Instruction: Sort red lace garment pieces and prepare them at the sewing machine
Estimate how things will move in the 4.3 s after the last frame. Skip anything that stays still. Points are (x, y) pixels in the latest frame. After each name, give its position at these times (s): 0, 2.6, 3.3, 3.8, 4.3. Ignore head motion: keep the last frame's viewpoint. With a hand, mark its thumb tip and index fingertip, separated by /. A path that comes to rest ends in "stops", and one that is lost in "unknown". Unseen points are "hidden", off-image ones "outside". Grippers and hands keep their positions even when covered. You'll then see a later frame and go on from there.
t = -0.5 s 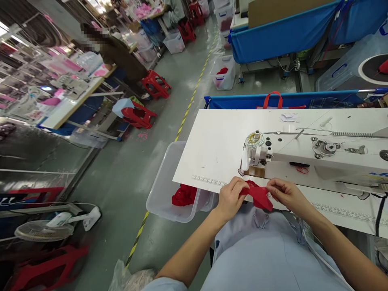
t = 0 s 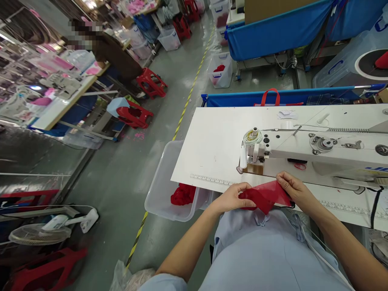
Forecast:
red lace garment piece: (266, 196) (260, 192) (265, 192) (259, 193) (251, 198)
small dark thread snips: (290, 202) hidden (294, 194) (292, 194) hidden
left hand: (258, 202)/(254, 197) (254, 188)/(256, 187) (261, 191)/(260, 183) (256, 182)/(257, 189) (261, 187)/(258, 188)
right hand: (276, 176)/(279, 185) (271, 186)/(264, 185) (270, 183)/(272, 181) (267, 185)/(268, 182) (268, 183)/(270, 177)

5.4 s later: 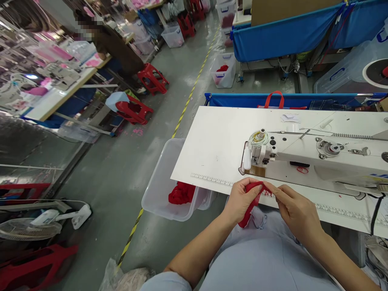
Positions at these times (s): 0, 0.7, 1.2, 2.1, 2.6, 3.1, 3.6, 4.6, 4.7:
red lace garment piece: (253, 196) (254, 195) (268, 200) (259, 197) (264, 192) (268, 195) (265, 190) (302, 190) (306, 188)
curved red mesh panel: hidden hidden hidden hidden (235, 185) (232, 179) (228, 176) (271, 197) (270, 197)
small dark thread snips: (268, 190) (270, 187) hidden hidden hidden hidden hidden (320, 208) (322, 209)
left hand: (265, 184)/(262, 187) (266, 184)/(263, 188) (271, 194)/(269, 195) (262, 190)/(261, 189) (230, 169)/(232, 168) (263, 194)/(260, 195) (240, 182)/(245, 182) (278, 203)/(278, 188) (278, 200)/(279, 194)
right hand: (282, 195)/(263, 181) (272, 189)/(263, 181) (271, 186)/(267, 192) (265, 194)/(264, 190) (272, 184)/(271, 190) (275, 193)/(270, 188) (281, 186)/(278, 190) (321, 182)/(319, 179) (328, 181)/(326, 177)

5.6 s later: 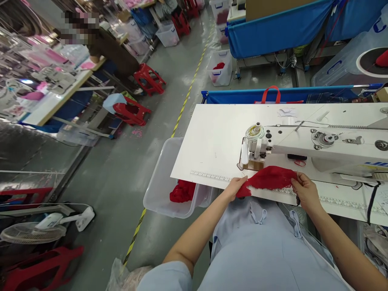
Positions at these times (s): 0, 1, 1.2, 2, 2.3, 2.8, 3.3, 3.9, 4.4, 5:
red lace garment piece: (272, 179) (262, 177) (262, 175) (257, 180) (258, 180) (257, 189) (263, 185) (277, 190) (274, 192) (274, 189)
curved red mesh panel: (243, 191) (244, 181) (243, 180) (250, 183) (250, 181) (247, 188) (222, 158) (214, 161) stops
small dark thread snips: (298, 194) hidden hidden hidden (271, 196) hidden hidden hidden hidden hidden
left hand: (250, 176)/(248, 184) (251, 176)/(252, 182) (253, 174)/(250, 180) (254, 177)/(255, 182) (256, 180)/(256, 184) (251, 179)/(251, 184) (225, 164)/(227, 157) (244, 182)/(247, 185) (221, 213)/(227, 204) (219, 232)/(214, 231)
right hand: (290, 177)/(289, 174) (266, 170)/(266, 177) (267, 170)/(268, 175) (262, 175)/(257, 176) (267, 168)/(269, 177) (258, 192)/(256, 181) (273, 186)/(266, 183) (301, 195)/(287, 191) (287, 191)/(274, 190) (289, 193)/(274, 193)

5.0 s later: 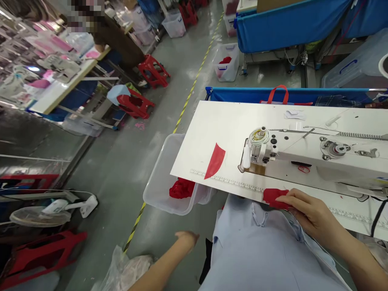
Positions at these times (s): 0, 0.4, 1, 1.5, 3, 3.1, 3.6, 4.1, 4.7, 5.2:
red lace garment piece: (276, 198) (266, 217) (272, 196) (269, 196) (270, 199) (275, 199) (269, 212) (264, 203) (259, 191) (272, 212)
small dark thread snips: hidden hidden (298, 200) (295, 201) (293, 218) (294, 220) (296, 216) (299, 206) hidden hidden
left hand: (216, 233)/(211, 231) (271, 215)/(281, 202) (266, 193)/(263, 188) (268, 197)/(264, 191) (265, 191)/(259, 193) (261, 184)/(260, 186) (278, 184)/(275, 187) (269, 181)/(271, 182) (259, 180)/(259, 179) (262, 189)/(268, 192)
right hand: (291, 204)/(275, 202) (283, 220)/(284, 240) (278, 190)/(275, 188) (277, 187)/(273, 185) (287, 187)/(282, 193) (295, 183)/(288, 192) (283, 198)/(274, 180) (283, 184)/(279, 183) (271, 196)/(270, 197) (281, 194)/(276, 195)

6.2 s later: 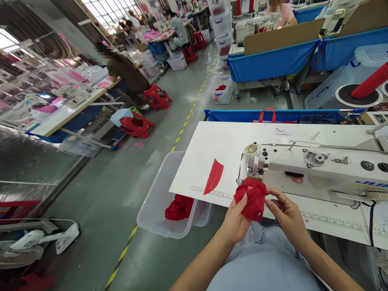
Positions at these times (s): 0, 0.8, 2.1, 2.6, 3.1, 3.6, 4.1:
red lace garment piece: (252, 199) (272, 223) (263, 206) (262, 218) (261, 213) stops
left hand: (247, 192)/(251, 187) (248, 207)/(248, 220) (256, 195)/(259, 197) (269, 200)/(264, 196) (264, 193)/(262, 192) (265, 193)/(264, 193) (267, 194)/(264, 195)
right hand: (264, 199)/(260, 194) (264, 207)/(264, 215) (272, 199)/(273, 201) (270, 196)/(270, 199) (281, 200)/(267, 191) (282, 201)/(264, 192) (277, 202)/(262, 193)

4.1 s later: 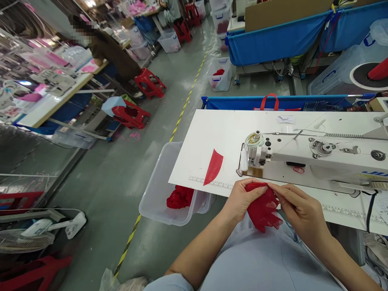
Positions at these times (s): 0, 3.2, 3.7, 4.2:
red lace garment piece: (263, 206) hidden hidden (267, 193)

